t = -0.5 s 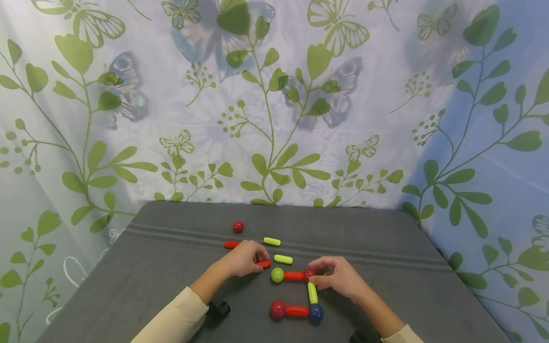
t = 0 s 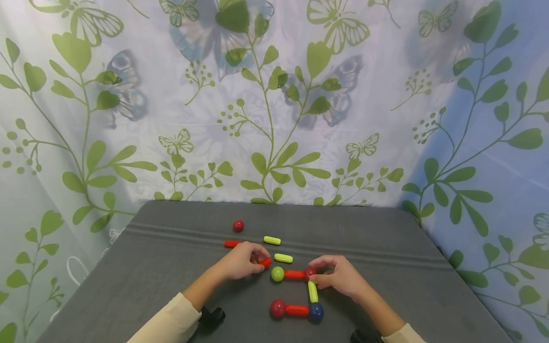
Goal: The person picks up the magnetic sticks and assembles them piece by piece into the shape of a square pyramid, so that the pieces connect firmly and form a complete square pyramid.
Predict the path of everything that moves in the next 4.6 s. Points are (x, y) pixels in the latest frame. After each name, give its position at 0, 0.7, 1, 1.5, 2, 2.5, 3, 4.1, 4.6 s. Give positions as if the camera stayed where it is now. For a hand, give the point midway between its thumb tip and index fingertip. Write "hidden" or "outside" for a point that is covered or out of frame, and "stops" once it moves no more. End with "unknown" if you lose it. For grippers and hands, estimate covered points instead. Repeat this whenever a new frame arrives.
red magnetic stick: (265, 263) (269, 278) (273, 284) (275, 289) (278, 289) stops
left hand: (270, 267) (276, 277) (280, 283) (281, 289) (280, 290) (280, 290) (264, 270) (239, 245) (241, 245)

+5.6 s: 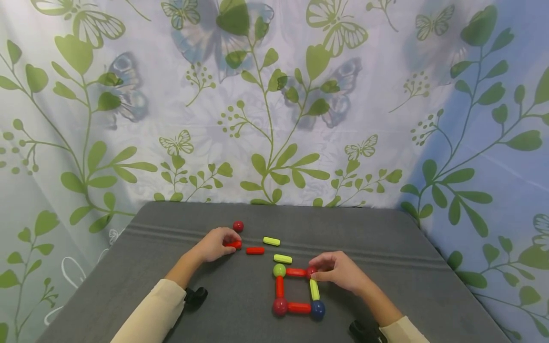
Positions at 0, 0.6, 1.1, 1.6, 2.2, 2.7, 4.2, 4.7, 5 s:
magnetic stick-and-ball frame: (298, 291) (298, 291) (298, 291) (298, 291) (298, 290) (304, 282) (310, 274) stops
red magnetic stick: (280, 288) (280, 288) hidden hidden (279, 285) (288, 286) (300, 284) stops
red magnetic stick: (234, 245) (263, 259) (283, 289) (283, 294) (283, 295) (298, 292) (316, 287) stops
left hand: (241, 248) (269, 264) (289, 291) (290, 296) (284, 268) (287, 272) (287, 256) stops
right hand: (314, 273) (315, 273) (314, 272) (314, 272) (315, 292) (328, 293) (336, 276) stops

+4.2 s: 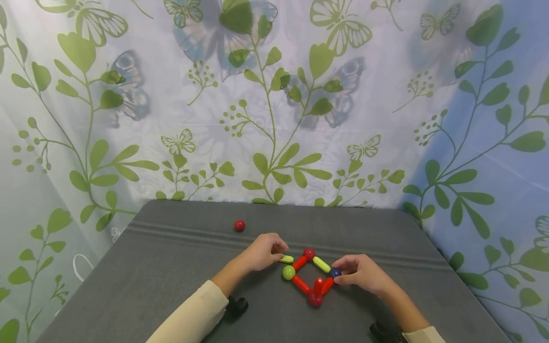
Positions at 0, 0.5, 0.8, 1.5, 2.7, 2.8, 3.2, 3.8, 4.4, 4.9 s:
magnetic stick-and-ball frame: (311, 274) (311, 275) (311, 275) (311, 274) (308, 272) (308, 272) (306, 268) (304, 269) (298, 269) (299, 269)
red magnetic stick: (317, 287) (317, 287) (317, 287) (317, 286) (314, 283) (314, 284) (316, 280) (325, 273) (322, 264) (323, 263)
yellow-green magnetic stick: (286, 259) (285, 258) (284, 258) (285, 252) (286, 259) (286, 259) (286, 261) (292, 274) (296, 280) (298, 280)
left hand: (289, 256) (291, 260) (289, 260) (290, 255) (292, 262) (292, 261) (290, 272) (293, 287) (284, 263) (284, 265)
right hand: (337, 276) (338, 276) (337, 276) (337, 275) (333, 272) (333, 272) (332, 266) (324, 284) (323, 275) (323, 272)

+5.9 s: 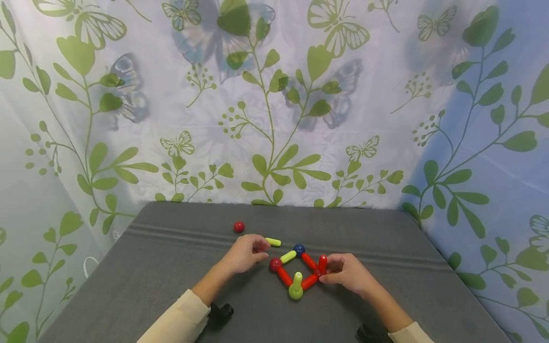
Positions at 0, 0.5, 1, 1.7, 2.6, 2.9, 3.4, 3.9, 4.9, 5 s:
red magnetic stick: (310, 282) (310, 282) (310, 282) (310, 282) (310, 282) (310, 282) (311, 270) (306, 263) stops
red magnetic stick: (322, 265) (322, 265) (322, 265) (322, 265) (322, 265) (322, 265) (316, 250) (300, 242) (295, 241) (295, 241)
yellow-green magnetic stick: (297, 281) (297, 281) (297, 281) (297, 281) (297, 281) (297, 281) (306, 274) (317, 267) (319, 261) (319, 261)
red magnetic stick: (250, 249) (250, 249) (256, 251) (258, 249) (276, 252) (276, 253) (273, 259) (286, 278) (296, 282) (296, 282)
left hand: (272, 254) (265, 250) (264, 253) (267, 252) (283, 253) (283, 255) (279, 271) (287, 292) (279, 248) (278, 245)

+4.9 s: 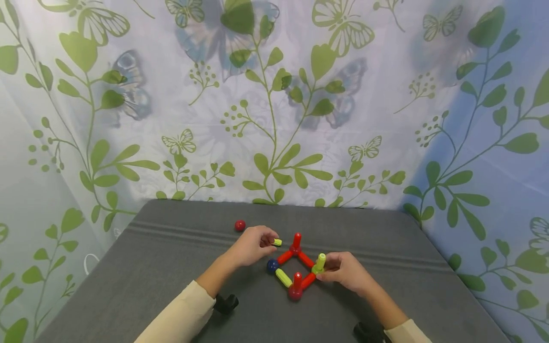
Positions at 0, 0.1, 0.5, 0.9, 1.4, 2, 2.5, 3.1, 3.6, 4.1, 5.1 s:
magnetic stick-and-ball frame: (295, 270) (295, 270) (295, 268) (295, 268) (295, 268) (295, 268) (295, 268) (295, 268) (293, 265) (285, 266) (284, 266)
red magnetic stick: (305, 259) (305, 259) (305, 259) (305, 259) (305, 259) (305, 259) (305, 259) (305, 259) (301, 255) (288, 252) (282, 251)
red magnetic stick: (297, 240) (297, 240) (296, 240) (296, 240) (296, 240) (296, 240) (296, 240) (296, 240) (291, 238) (275, 240) (269, 242)
yellow-green magnetic stick: (320, 261) (320, 261) (320, 260) (320, 260) (320, 260) (320, 260) (320, 260) (320, 260) (317, 254) (304, 245) (299, 242)
red magnetic stick: (297, 281) (297, 281) (297, 280) (297, 280) (297, 280) (297, 280) (297, 280) (297, 280) (298, 276) (301, 274) (303, 270)
yellow-green magnetic stick: (275, 242) (275, 242) (275, 242) (274, 240) (273, 240) (273, 239) (274, 246) (275, 255) (272, 255) (266, 263) (268, 267)
left hand: (281, 247) (280, 245) (281, 241) (282, 243) (280, 244) (278, 243) (280, 247) (280, 256) (275, 269) (270, 279) (273, 274)
right hand: (321, 273) (321, 272) (321, 272) (321, 272) (321, 272) (321, 272) (321, 272) (321, 271) (322, 267) (305, 284) (306, 276)

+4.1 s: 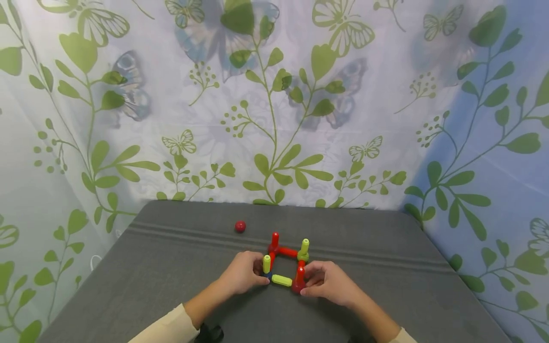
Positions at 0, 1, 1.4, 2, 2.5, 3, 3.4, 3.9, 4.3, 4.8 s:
yellow-green magnetic stick: (305, 246) (300, 243) (299, 242) (299, 242) (299, 242) (292, 247) stops
red magnetic stick: (301, 274) (303, 271) (300, 266) (295, 263) stops
left hand: (270, 280) (273, 275) (276, 269) (280, 266) (273, 242) (283, 249) (282, 251) (282, 252) (282, 252) (253, 228)
right hand: (305, 285) (306, 277) (304, 270) (298, 266) (307, 244) (298, 251) (296, 251) (296, 252) (297, 252) (306, 257)

